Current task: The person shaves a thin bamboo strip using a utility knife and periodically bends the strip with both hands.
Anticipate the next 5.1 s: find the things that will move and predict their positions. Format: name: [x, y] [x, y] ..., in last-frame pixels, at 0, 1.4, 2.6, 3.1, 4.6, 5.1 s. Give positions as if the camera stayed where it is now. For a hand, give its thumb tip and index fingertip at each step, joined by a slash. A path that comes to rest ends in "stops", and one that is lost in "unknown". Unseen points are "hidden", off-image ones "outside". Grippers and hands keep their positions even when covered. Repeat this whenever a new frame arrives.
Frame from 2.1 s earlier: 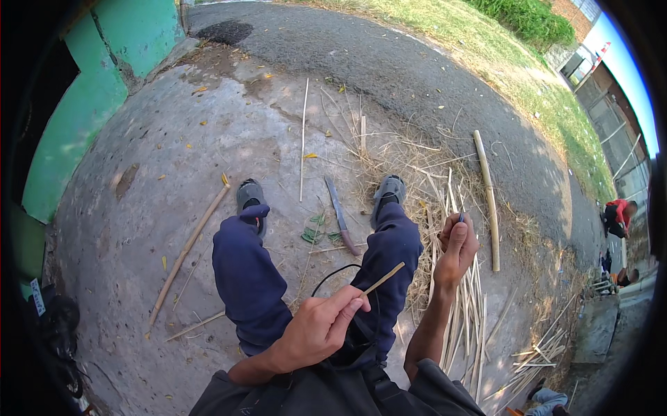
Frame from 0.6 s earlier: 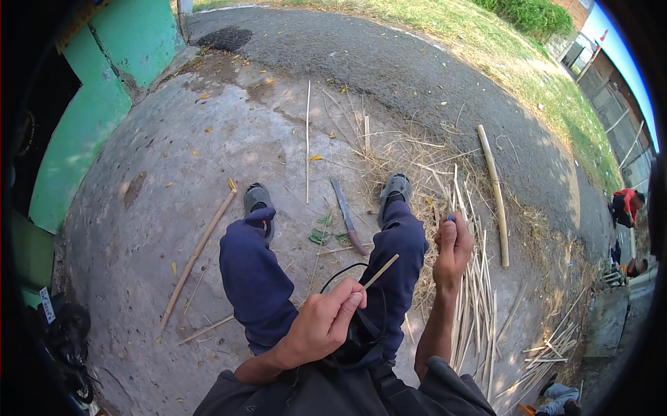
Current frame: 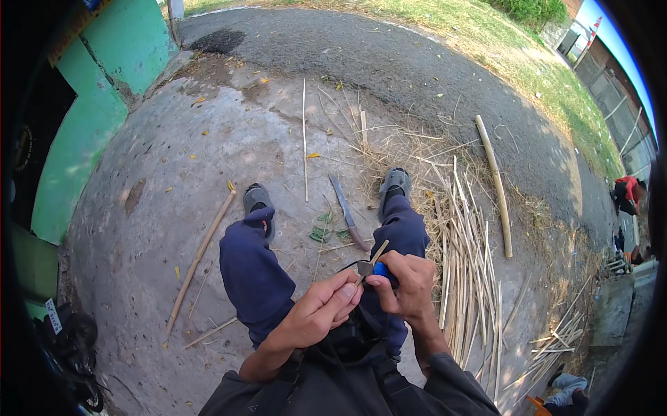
thin bamboo strip: [375, 257] [378, 261] [362, 260] [378, 304] [322, 261] [338, 262]
blue utility knife: [380, 268] [387, 273] [371, 268] [418, 187] [410, 210] [351, 272]
left hand: [355, 287]/[356, 303] [357, 288]/[361, 287] [349, 279]/[352, 279] [361, 300]/[359, 310] [312, 267]/[319, 285] [327, 281]/[330, 287]
right hand: [363, 276]/[384, 267] [368, 283]/[385, 271] [353, 280]/[376, 267] [412, 198]/[415, 213] [412, 207]/[403, 222] [336, 285]/[350, 267]

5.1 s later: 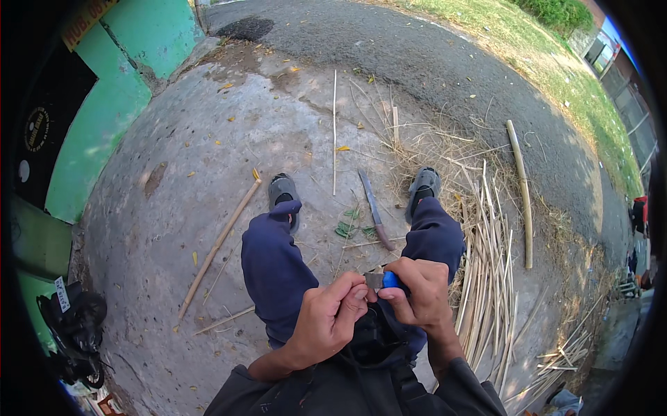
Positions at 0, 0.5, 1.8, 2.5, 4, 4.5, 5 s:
thin bamboo strip: [377, 269] hidden [378, 214] [362, 74] [369, 3] [360, 196] [376, 262]
blue utility knife: [389, 280] [448, 170] [549, 230] [528, 204] [458, 174] [545, 199] [546, 213]
left hand: [364, 288]/[366, 295] [358, 291]/[360, 301] [237, 236]/[217, 183] [231, 144]/[225, 153] [250, 135]/[270, 149] [134, 200]/[141, 208] [372, 275]/[379, 244]
right hand: [372, 293]/[388, 274] [438, 174]/[441, 185] [548, 217]/[541, 222] [536, 183]/[528, 187] [476, 153]/[465, 150] [541, 181]/[534, 188] [541, 193]/[533, 197]

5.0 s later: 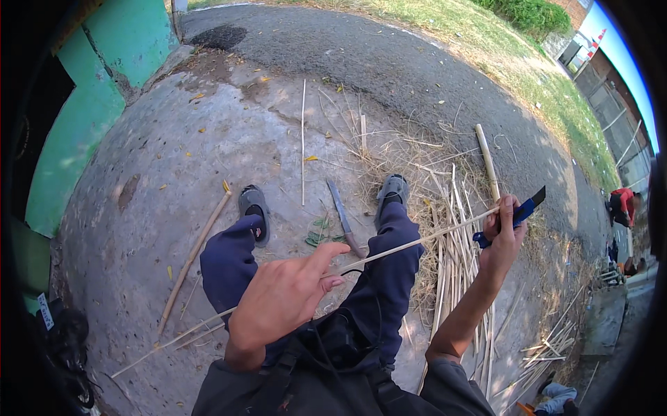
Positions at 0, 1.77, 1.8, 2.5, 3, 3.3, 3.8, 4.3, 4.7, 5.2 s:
thin bamboo strip: [342, 270] [379, 269] [380, 270] [401, 271] [386, 287] [379, 260] [388, 263] [379, 268] [381, 270] [370, 254]
blue utility knife: [515, 215] [415, 279] [404, 285] [385, 294] [462, 237] [415, 283] [379, 284] [483, 224] [443, 255] [488, 241]
left hand: [338, 283]/[343, 254] [352, 296]/[357, 294] [352, 297]/[358, 295] [358, 310]/[357, 324] [350, 316]/[351, 331] [342, 299]/[347, 305] [353, 298]/[356, 304] [341, 304]/[348, 308] [345, 300]/[351, 303] [329, 298]/[335, 301]
right hand: [508, 196]/[500, 200] [408, 278]/[398, 268] [401, 284]/[393, 271] [367, 301]/[382, 286] [449, 241]/[448, 242] [402, 286]/[409, 273] [364, 292]/[379, 280] [486, 220]/[465, 222] [409, 251]/[409, 251] [478, 219]/[476, 217]

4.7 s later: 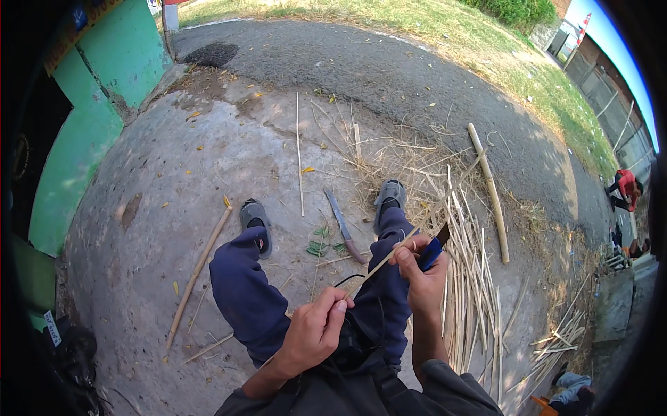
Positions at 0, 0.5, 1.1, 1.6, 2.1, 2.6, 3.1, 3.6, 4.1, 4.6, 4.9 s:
thin bamboo strip: [373, 270] [361, 256] [334, 256] [361, 252] [352, 264] [327, 250] [315, 270] [289, 179] [325, 135] [328, 97] [312, 54]
blue utility knife: [431, 252] [476, 236] [355, 271] [354, 278] [378, 248] [462, 183] [422, 205] [455, 163] [471, 163] [485, 170] [462, 163]
left hand: [341, 301]/[347, 303] [325, 300]/[331, 302] [309, 285]/[319, 284] [322, 299]/[329, 294] [324, 299]/[331, 300] [299, 290]/[303, 293] [288, 291]/[293, 291] [251, 216]/[234, 192] [187, 182]/[178, 184] [205, 183]/[201, 190] [208, 169]/[207, 183]
right hand: [398, 250]/[399, 251] [464, 215]/[463, 214] [343, 279]/[348, 260] [338, 291]/[349, 273] [360, 254]/[374, 243] [452, 176]/[448, 172] [407, 210]/[407, 187] [439, 160]/[449, 154] [461, 156]/[466, 157] [474, 157]/[474, 164] [451, 150]/[450, 155]

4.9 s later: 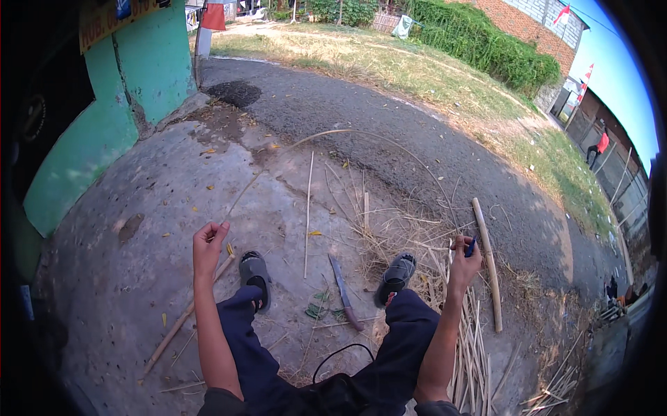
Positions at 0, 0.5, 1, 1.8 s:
thin bamboo strip: [346, 130] [345, 101] [343, 90] [345, 93]
blue utility knife: [470, 248] [452, 244] [447, 241] [456, 243]
left hand: [226, 224]/[223, 238] [231, 213]/[234, 228] [230, 208]/[238, 224] [240, 212]/[241, 225]
right hand: [461, 235]/[459, 239] [446, 228]/[442, 231] [448, 228]/[436, 228] [454, 229]/[442, 229]

